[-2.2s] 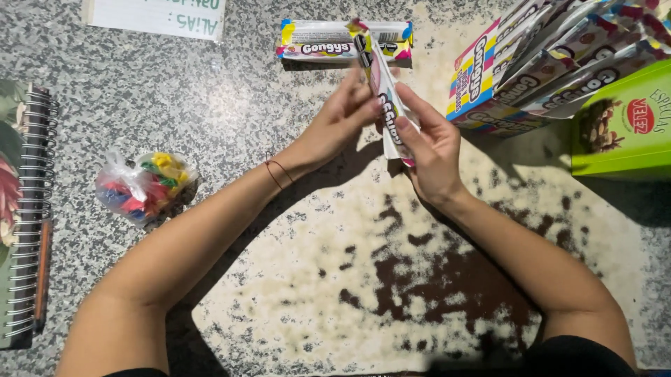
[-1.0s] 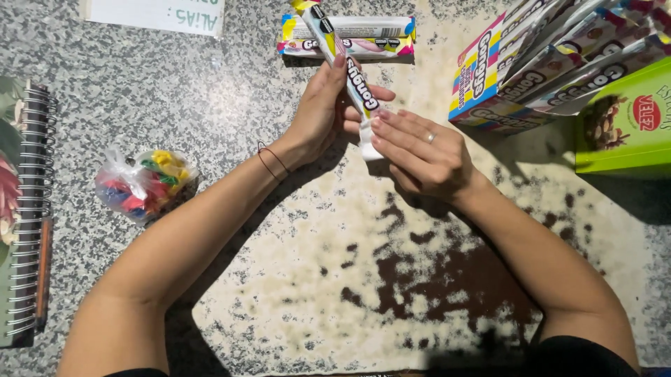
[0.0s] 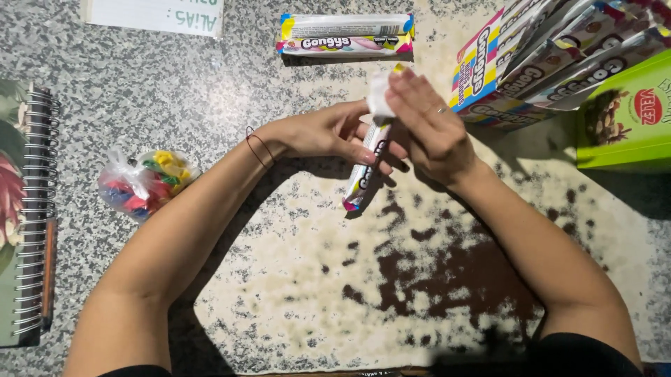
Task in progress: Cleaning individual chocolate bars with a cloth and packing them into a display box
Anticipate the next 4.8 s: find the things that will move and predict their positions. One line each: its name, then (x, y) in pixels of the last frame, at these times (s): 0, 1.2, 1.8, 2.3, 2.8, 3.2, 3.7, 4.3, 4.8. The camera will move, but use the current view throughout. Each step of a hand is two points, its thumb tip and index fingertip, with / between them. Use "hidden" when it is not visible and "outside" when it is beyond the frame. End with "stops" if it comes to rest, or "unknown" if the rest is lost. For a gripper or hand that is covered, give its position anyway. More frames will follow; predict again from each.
Gongys wrapped candy bar: (373, 145) (332, 66) (479, 80) (630, 53) (568, 70) hidden hidden hidden hidden
Gongys wrapped candy bar: (344, 45) (344, 45) (344, 45) (344, 45) (344, 45) (350, 66) (346, 58) (351, 67) (363, 65)
small white cloth: (381, 94) (418, 164) (525, 144) outside (601, 117) (550, 118) (396, 95) (348, 106) (352, 107)
left hand: (374, 161)/(404, 117) (351, 88)/(338, 67) (366, 135)/(395, 54) (361, 110)/(389, 58) (350, 64)/(348, 33) (348, 76)/(331, 59) (338, 51)/(371, 66) (344, 57)/(380, 71) (353, 64)/(393, 76)
right hand: (394, 124)/(388, 97) (388, 133)/(384, 111) (547, 69)/(533, 63) (667, 59)/outside (604, 51)/(607, 24) (596, 108)/(605, 46) (411, 106)/(404, 101) (349, 139)/(330, 124) (350, 136)/(337, 114)

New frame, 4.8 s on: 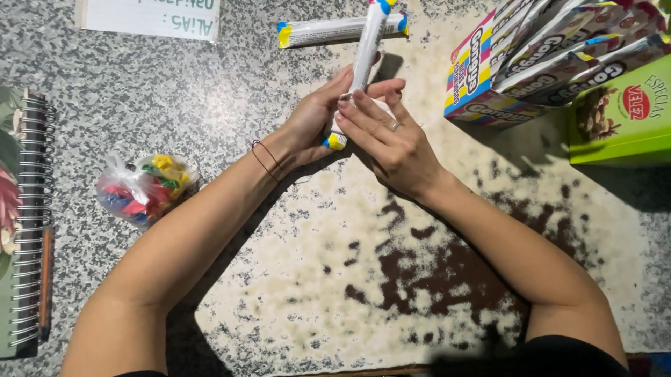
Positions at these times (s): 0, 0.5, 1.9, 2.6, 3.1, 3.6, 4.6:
Gongys wrapped candy bar: (362, 69) (371, 88) (369, 133) (352, 70) (350, 68) (348, 59) (355, 69)
small white cloth: (351, 110) (358, 94) (401, 81) (368, 107) (371, 101) (373, 95) (354, 118)
left hand: (351, 68)/(390, 79) (368, 100)/(380, 95) (369, 161)/(389, 69) (351, 74)/(348, 47) (365, 82)/(369, 50) (358, 74)/(370, 70) (352, 70)/(372, 65)
right hand: (350, 139)/(336, 117) (380, 119)/(365, 95) (417, 93)/(402, 64) (361, 136)/(371, 90) (382, 117)/(383, 85) (400, 116)/(385, 90) (373, 132)/(362, 122)

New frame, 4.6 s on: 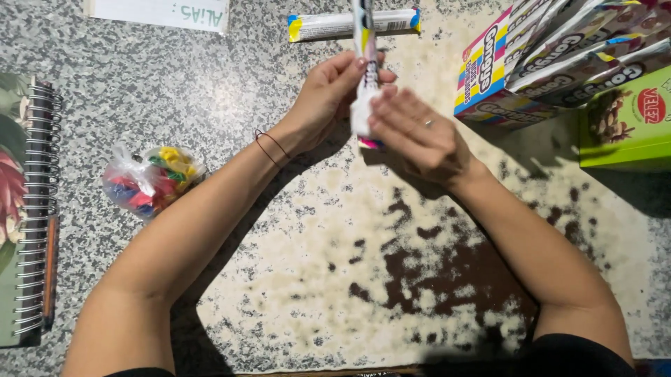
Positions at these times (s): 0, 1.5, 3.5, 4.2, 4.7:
Gongys wrapped candy bar: (367, 65) (352, 122) hidden (618, 70) hidden
small white cloth: (364, 115) (394, 76) hidden outside hidden
left hand: (363, 65)/(383, 61) (385, 126)/(402, 76) (378, 98)/(387, 65) (377, 96)/(387, 67) (349, 44)/(343, 94)
right hand: (382, 130)/(372, 119) (421, 104)/(404, 74) unknown

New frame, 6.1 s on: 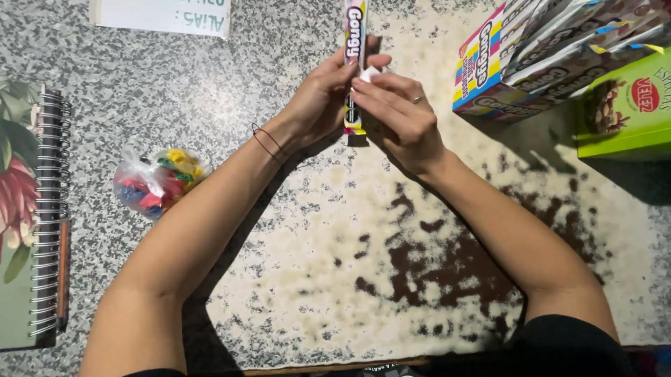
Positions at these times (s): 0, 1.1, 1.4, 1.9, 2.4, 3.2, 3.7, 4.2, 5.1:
Gongys wrapped candy bar: (355, 61) (341, 35) (363, 44) (384, 61) (380, 100) (360, 72) (348, 42) (351, 35) (333, 28)
small white cloth: (369, 78) (370, 87) (350, 94) (378, 53) (390, 50) (410, 72) (388, 56) (403, 99) (347, 83)
left hand: (358, 65)/(375, 43) (338, 46)/(362, 52) (358, 63)/(371, 48) (372, 80)/(389, 62) (379, 124)/(398, 73) (370, 76)/(351, 28) (362, 59)/(345, 18) (364, 63)/(368, 49) (345, 41)/(348, 39)
right hand: (358, 113)/(353, 94) (368, 119)/(355, 116) (360, 125)/(339, 119) (388, 90)/(377, 62) (407, 85)/(391, 57) (422, 71)/(412, 41) (376, 91)/(385, 59) (376, 91)/(381, 74) (366, 104)/(342, 96)

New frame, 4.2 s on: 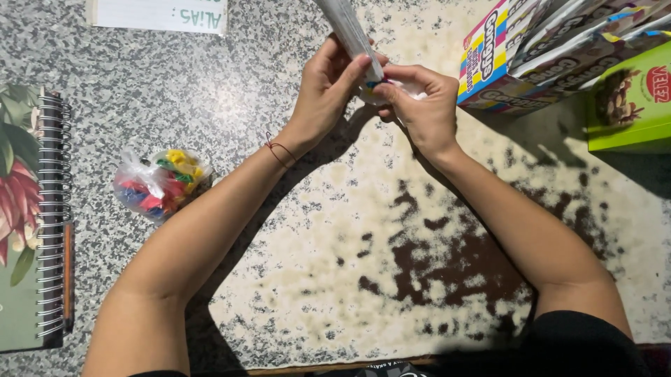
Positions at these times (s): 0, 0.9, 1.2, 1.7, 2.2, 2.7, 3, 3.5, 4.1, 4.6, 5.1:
Gongys wrapped candy bar: (348, 29) (329, 22) (334, 24) (362, 33) (373, 53) (379, 82) (372, 107) (372, 115) (343, 53) (381, 35) (616, 20)
small white cloth: (404, 94) (345, 79) (368, 55) (349, 89) (358, 81) (363, 77) (359, 73) (366, 46) (403, 53) (411, 53) (417, 71)
left hand: (362, 58)/(367, 43) (342, 35)/(346, 33) (349, 43)/(354, 37) (361, 64)/(378, 52) (367, 93)/(379, 74) (371, 110)/(388, 83) (368, 132)/(390, 65) (370, 139)/(387, 68) (367, 77)/(367, 38) (384, 95)/(379, 55) (372, 69)/(378, 54)
right hand: (375, 86)/(380, 68) (365, 100)/(340, 92) (399, 90)/(372, 70) (369, 102)/(352, 97) (381, 101)/(367, 88) (389, 106)/(368, 88) (390, 104)/(366, 82) (384, 83)/(371, 53) (410, 66)/(400, 43) (376, 86)/(398, 66) (580, 29)/(583, 8)

